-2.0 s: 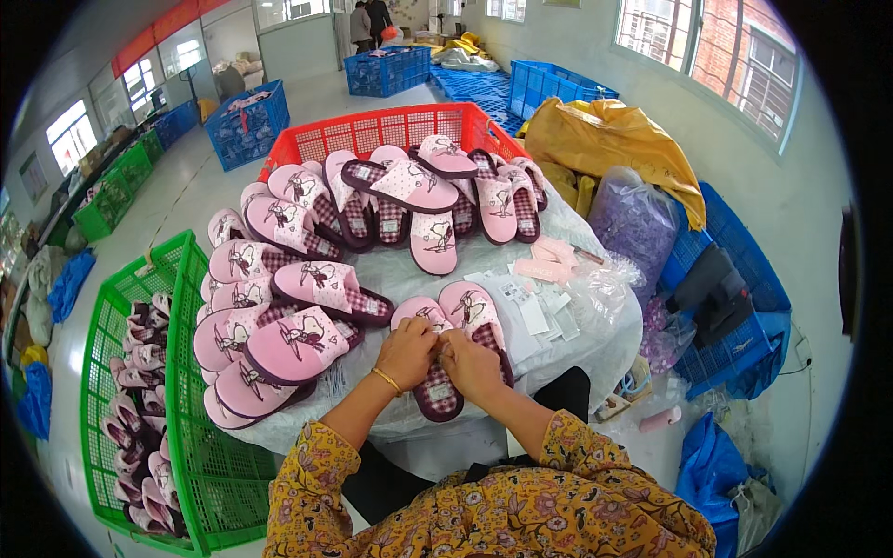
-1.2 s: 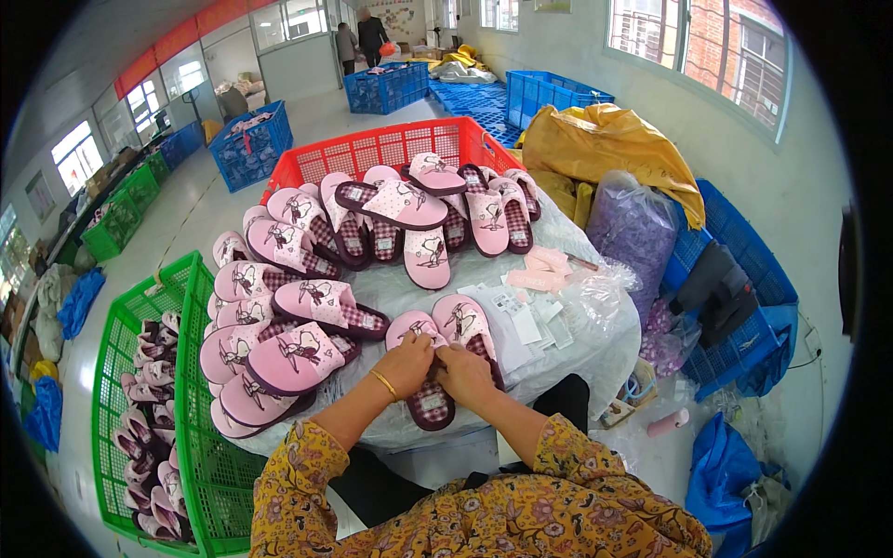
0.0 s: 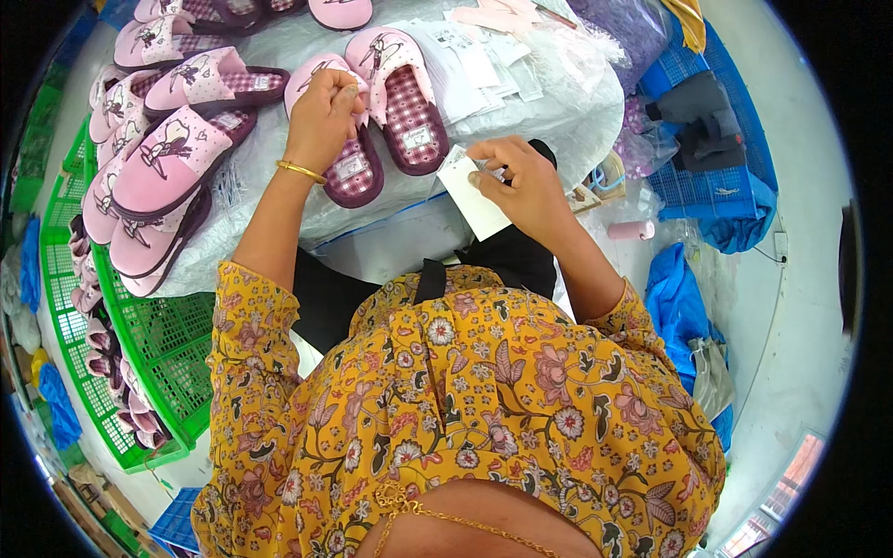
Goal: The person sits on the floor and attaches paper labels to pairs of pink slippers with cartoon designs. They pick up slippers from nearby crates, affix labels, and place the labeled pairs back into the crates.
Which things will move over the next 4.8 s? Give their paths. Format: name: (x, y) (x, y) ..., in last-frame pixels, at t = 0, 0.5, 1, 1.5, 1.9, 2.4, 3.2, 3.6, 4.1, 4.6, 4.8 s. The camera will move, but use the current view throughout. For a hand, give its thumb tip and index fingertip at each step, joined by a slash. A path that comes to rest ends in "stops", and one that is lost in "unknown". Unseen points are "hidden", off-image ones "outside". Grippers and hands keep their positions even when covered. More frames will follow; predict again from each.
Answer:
bunch of white and pink paper tags: (474, 193) (477, 178) (425, 80) (404, 56) (386, 101) (354, 109) (366, 98) (367, 104) (362, 77) (322, 65) (308, 64)
left hand: (354, 86)/(356, 89) (357, 94)/(362, 95) (361, 99)/(364, 100) (361, 102)/(366, 102) (363, 109)/(367, 106) (361, 119)/(366, 111) (351, 112)/(351, 107) (348, 112)/(349, 105) (355, 108)/(357, 106) (316, 90)/(319, 87) (319, 101)/(325, 93)
right hand: (475, 179)/(477, 155) (467, 176)/(471, 150) (444, 131)/(445, 102) (423, 142)/(421, 113) (417, 133)/(410, 116) (400, 138)/(394, 127) (407, 143)/(406, 138) (407, 142)/(406, 137) (400, 123)/(403, 117) (398, 91)/(403, 84) (396, 92)/(402, 83)

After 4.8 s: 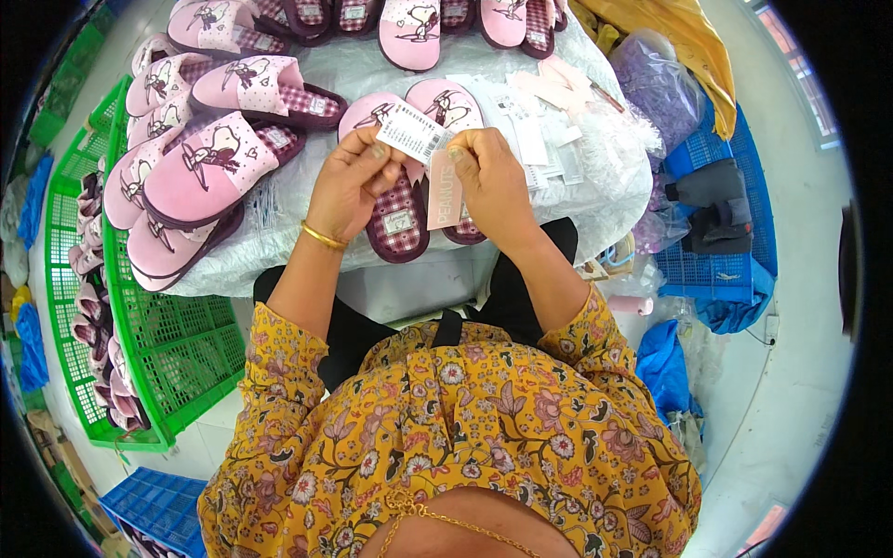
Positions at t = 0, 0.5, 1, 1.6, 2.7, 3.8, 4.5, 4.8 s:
bunch of white and pink paper tags: (426, 149) (419, 168) (424, 169) (435, 182) (447, 204) (449, 217) (444, 213) (452, 204)
left hand: (380, 145)/(386, 138) (366, 170)/(372, 163) (361, 117)/(369, 110) (405, 171)/(409, 172) (446, 169)/(446, 161) (440, 170)/(437, 168) (433, 176)/(430, 166) (427, 168)/(422, 165)
right hand: (457, 155)/(463, 147) (449, 161)/(456, 154) (458, 165)/(463, 157) (461, 161)/(468, 152) (463, 166)/(466, 158) (457, 176)/(462, 171) (450, 174)/(458, 172) (489, 171)/(493, 159)

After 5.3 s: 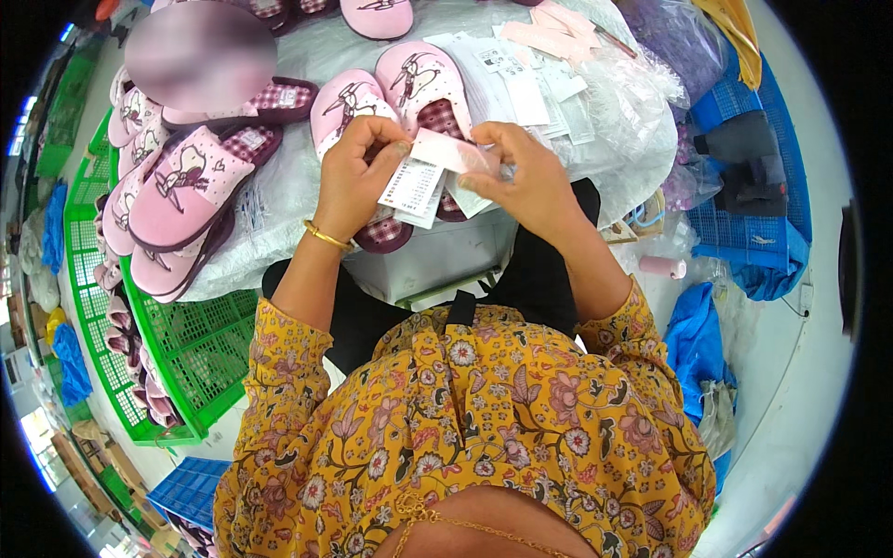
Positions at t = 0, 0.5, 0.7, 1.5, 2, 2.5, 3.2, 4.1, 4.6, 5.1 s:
pink cartoon slipper: (361, 156) (361, 156) (361, 156) (361, 156) (361, 156) (361, 156) (362, 158) (367, 153) (411, 124) hidden
pink cartoon slipper: (431, 123) (431, 123) (431, 123) (431, 123) (431, 123) (431, 123) (434, 122) (433, 130) (466, 88) hidden
bunch of white and pink paper tags: (434, 177) (453, 170) (454, 173) (448, 166) (428, 152) (418, 172) (424, 241) (424, 241) (560, 204) hidden
left hand: (402, 147)/(400, 139) (399, 147)/(396, 140) (396, 145)/(393, 136) (393, 192)/(388, 156) (379, 181)/(375, 156) (375, 187)/(367, 160) (359, 170)/(339, 140) (343, 172)/(337, 159) (328, 165)/(322, 158) (344, 196)/(340, 190)
right hand: (471, 176)/(485, 136) (476, 167)/(493, 137) (476, 163)/(490, 137) (441, 212)/(444, 181) (379, 220)/(369, 192) (412, 234)/(418, 197) (440, 141)/(429, 91) (411, 171)/(416, 127) (448, 82)/(457, 66) unknown

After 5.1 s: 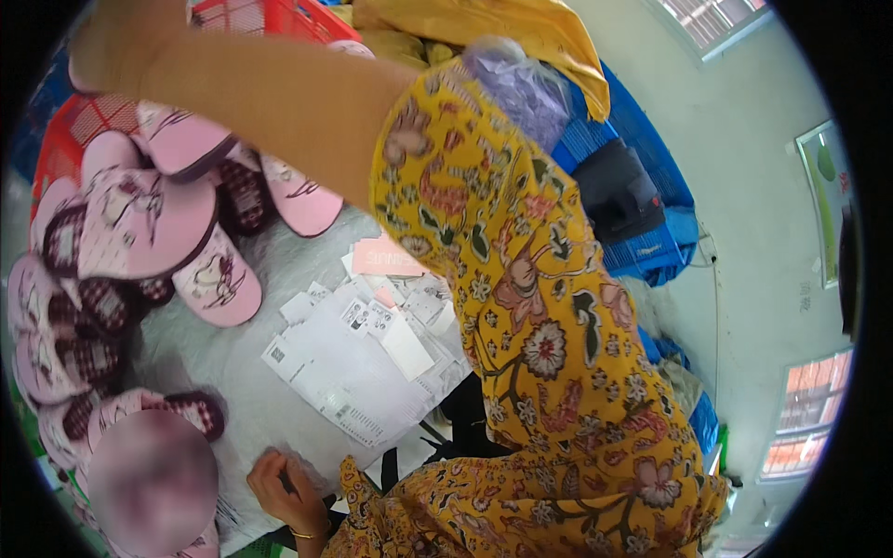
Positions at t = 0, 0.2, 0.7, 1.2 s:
left hand: (286, 465)/(279, 460) (282, 463)/(277, 460) (260, 460)/(248, 457) (388, 520)/(370, 521)

